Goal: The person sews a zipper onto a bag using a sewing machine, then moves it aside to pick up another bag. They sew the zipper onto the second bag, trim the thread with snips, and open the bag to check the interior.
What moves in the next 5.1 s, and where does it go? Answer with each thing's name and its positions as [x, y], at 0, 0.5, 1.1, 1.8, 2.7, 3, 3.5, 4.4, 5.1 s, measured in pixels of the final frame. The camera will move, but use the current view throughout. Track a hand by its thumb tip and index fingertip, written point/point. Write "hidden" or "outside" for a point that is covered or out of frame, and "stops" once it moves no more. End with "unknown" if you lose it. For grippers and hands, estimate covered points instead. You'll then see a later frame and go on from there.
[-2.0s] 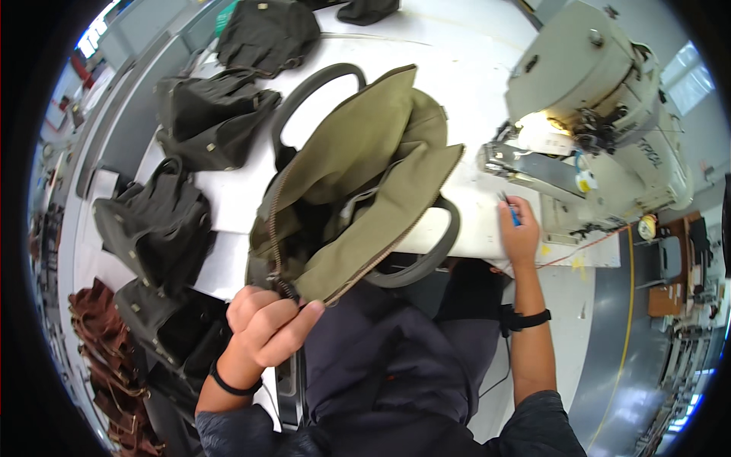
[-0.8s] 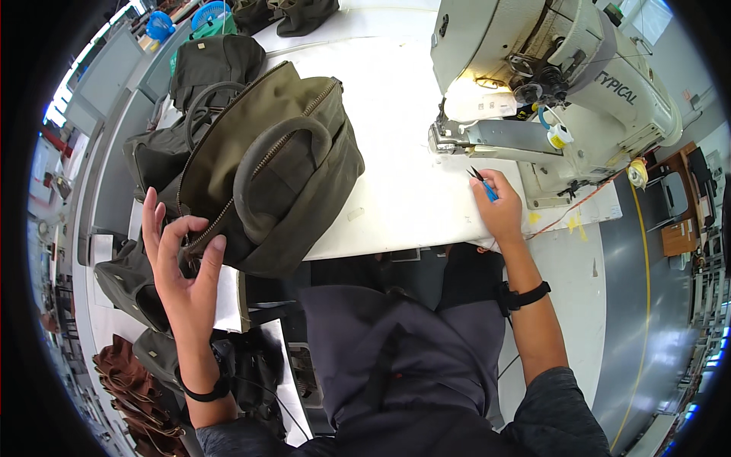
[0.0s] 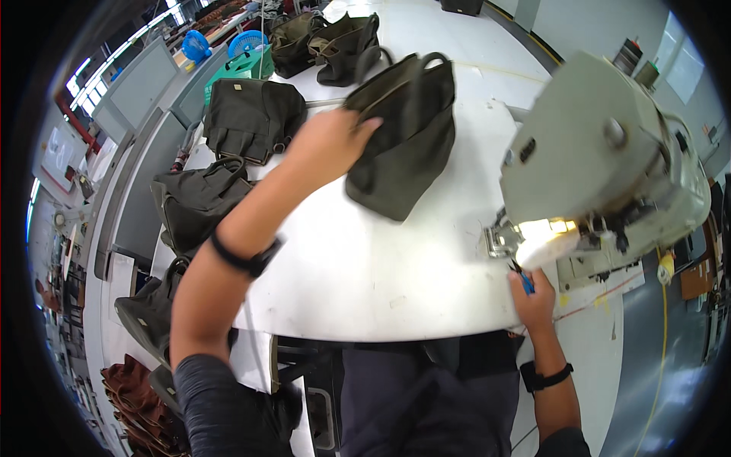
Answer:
olive canvas bag with open zipper: [402, 135] [389, 51] [392, 62] stops
flat olive canvas bag: [254, 117] [254, 117] [254, 117] [248, 34] [412, 283] [412, 283] [389, 283] [377, 290] [375, 303]
blue thread snips: [524, 279] [543, 308] [535, 283] [524, 278] [509, 270] [518, 266] [532, 281] stops
left hand: [378, 124]/[348, 140] [392, 62]/[371, 37] [296, 83]/[276, 61] [206, 16]/[206, 15] [212, 192]/[235, 198] [364, 308]/[355, 294] [387, 335]/[374, 329] [390, 299]/[404, 316] [373, 299]/[420, 290]
right hand: [513, 277]/[520, 270] [532, 302]/[533, 302] [524, 278]/[529, 272] [513, 273]/[519, 266] [499, 266]/[507, 258] [506, 264]/[515, 254] [430, 299]/[418, 309] [449, 336]/[431, 325] [456, 353]/[431, 335]

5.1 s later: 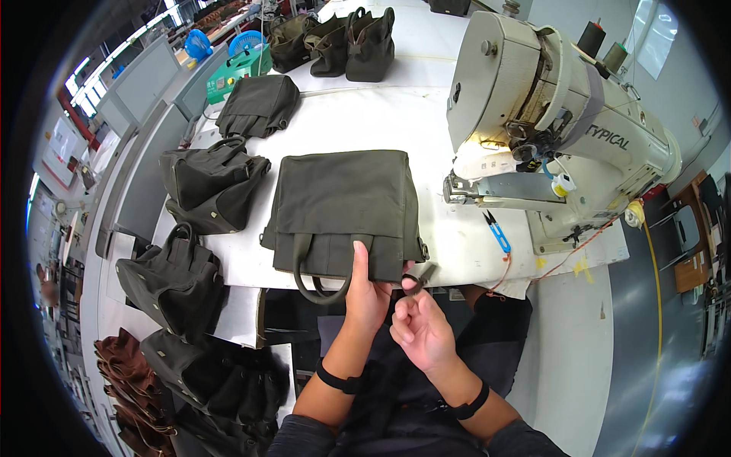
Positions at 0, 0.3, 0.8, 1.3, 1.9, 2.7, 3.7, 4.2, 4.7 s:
flat olive canvas bag: [345, 214] [356, 207] [368, 188] [360, 137] [385, 139] [392, 147] [396, 149] [388, 154] [385, 149]
left hand: [351, 242]/[395, 238] [345, 239]/[400, 236] [364, 185]/[385, 187] [410, 115]/[418, 120] [418, 149]/[429, 144] [426, 128]/[444, 146] [415, 168]/[432, 156] [432, 170]/[457, 167] [433, 179]/[442, 183]
right hand: [429, 294]/[405, 276] [426, 289]/[419, 256] [427, 280]/[417, 263] [479, 184]/[485, 162] [455, 165]/[463, 152] [475, 160]/[477, 159] [476, 178]/[480, 178] [473, 174]/[471, 165] [466, 166]/[474, 156]

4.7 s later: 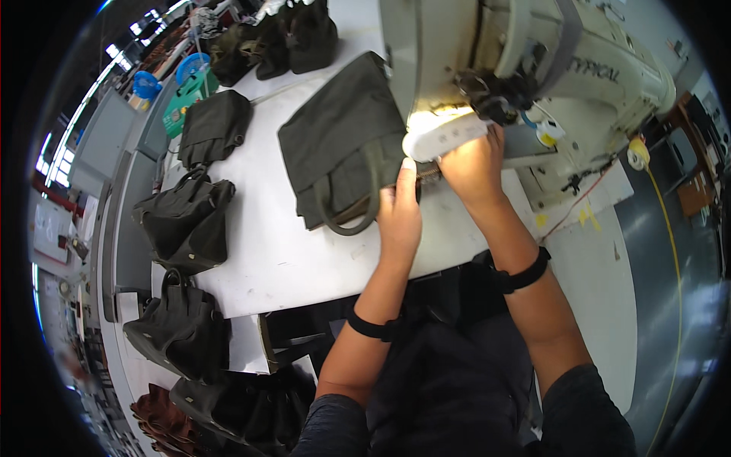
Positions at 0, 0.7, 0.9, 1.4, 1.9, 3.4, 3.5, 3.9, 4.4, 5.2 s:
flat olive canvas bag: [343, 143] [357, 159] [352, 159] [366, 165] [345, 149] [360, 156] [356, 156] [359, 153] [357, 148] [354, 148]
left hand: [406, 161]/[419, 161] [412, 177]/[425, 181] [414, 180]/[433, 194] [334, 200]/[323, 221] [403, 169]/[399, 163] [410, 198]/[433, 172] [401, 198]/[427, 172] [406, 193]/[425, 173] [404, 192]/[424, 172] [397, 197]/[426, 176]

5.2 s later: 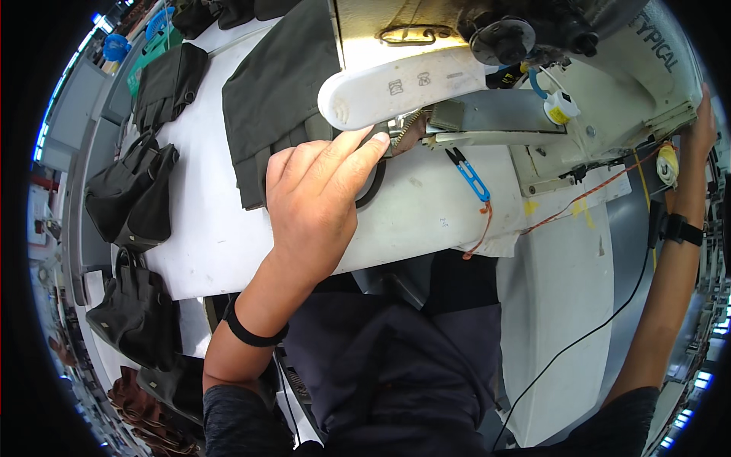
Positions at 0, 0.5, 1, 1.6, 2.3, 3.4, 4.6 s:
flat olive canvas bag: [281, 105] [290, 106] [320, 110] [321, 106] [267, 142] [272, 123] [268, 114]
left hand: [339, 169]/[378, 142] [363, 162]/[401, 134] [348, 156]/[366, 132] [343, 156]/[361, 126] [335, 166]/[364, 137] [340, 162]/[367, 135] [346, 161]/[370, 133]

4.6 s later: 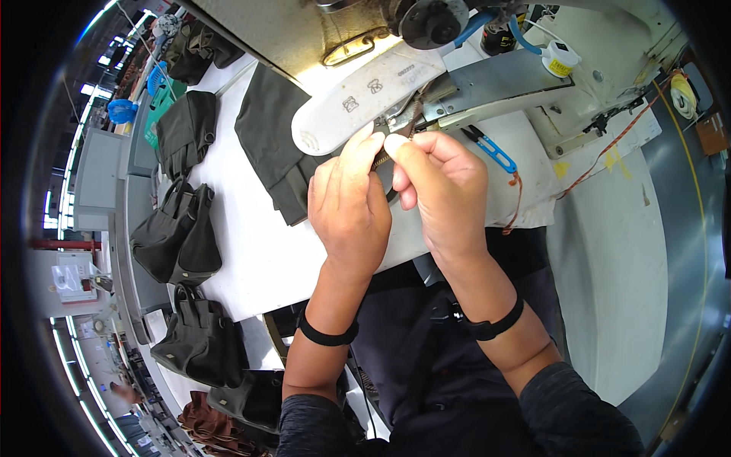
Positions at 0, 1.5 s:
left hand: [364, 166]/[376, 135] [366, 142]/[369, 135]
right hand: [392, 140]/[394, 156] [413, 101]/[411, 92]

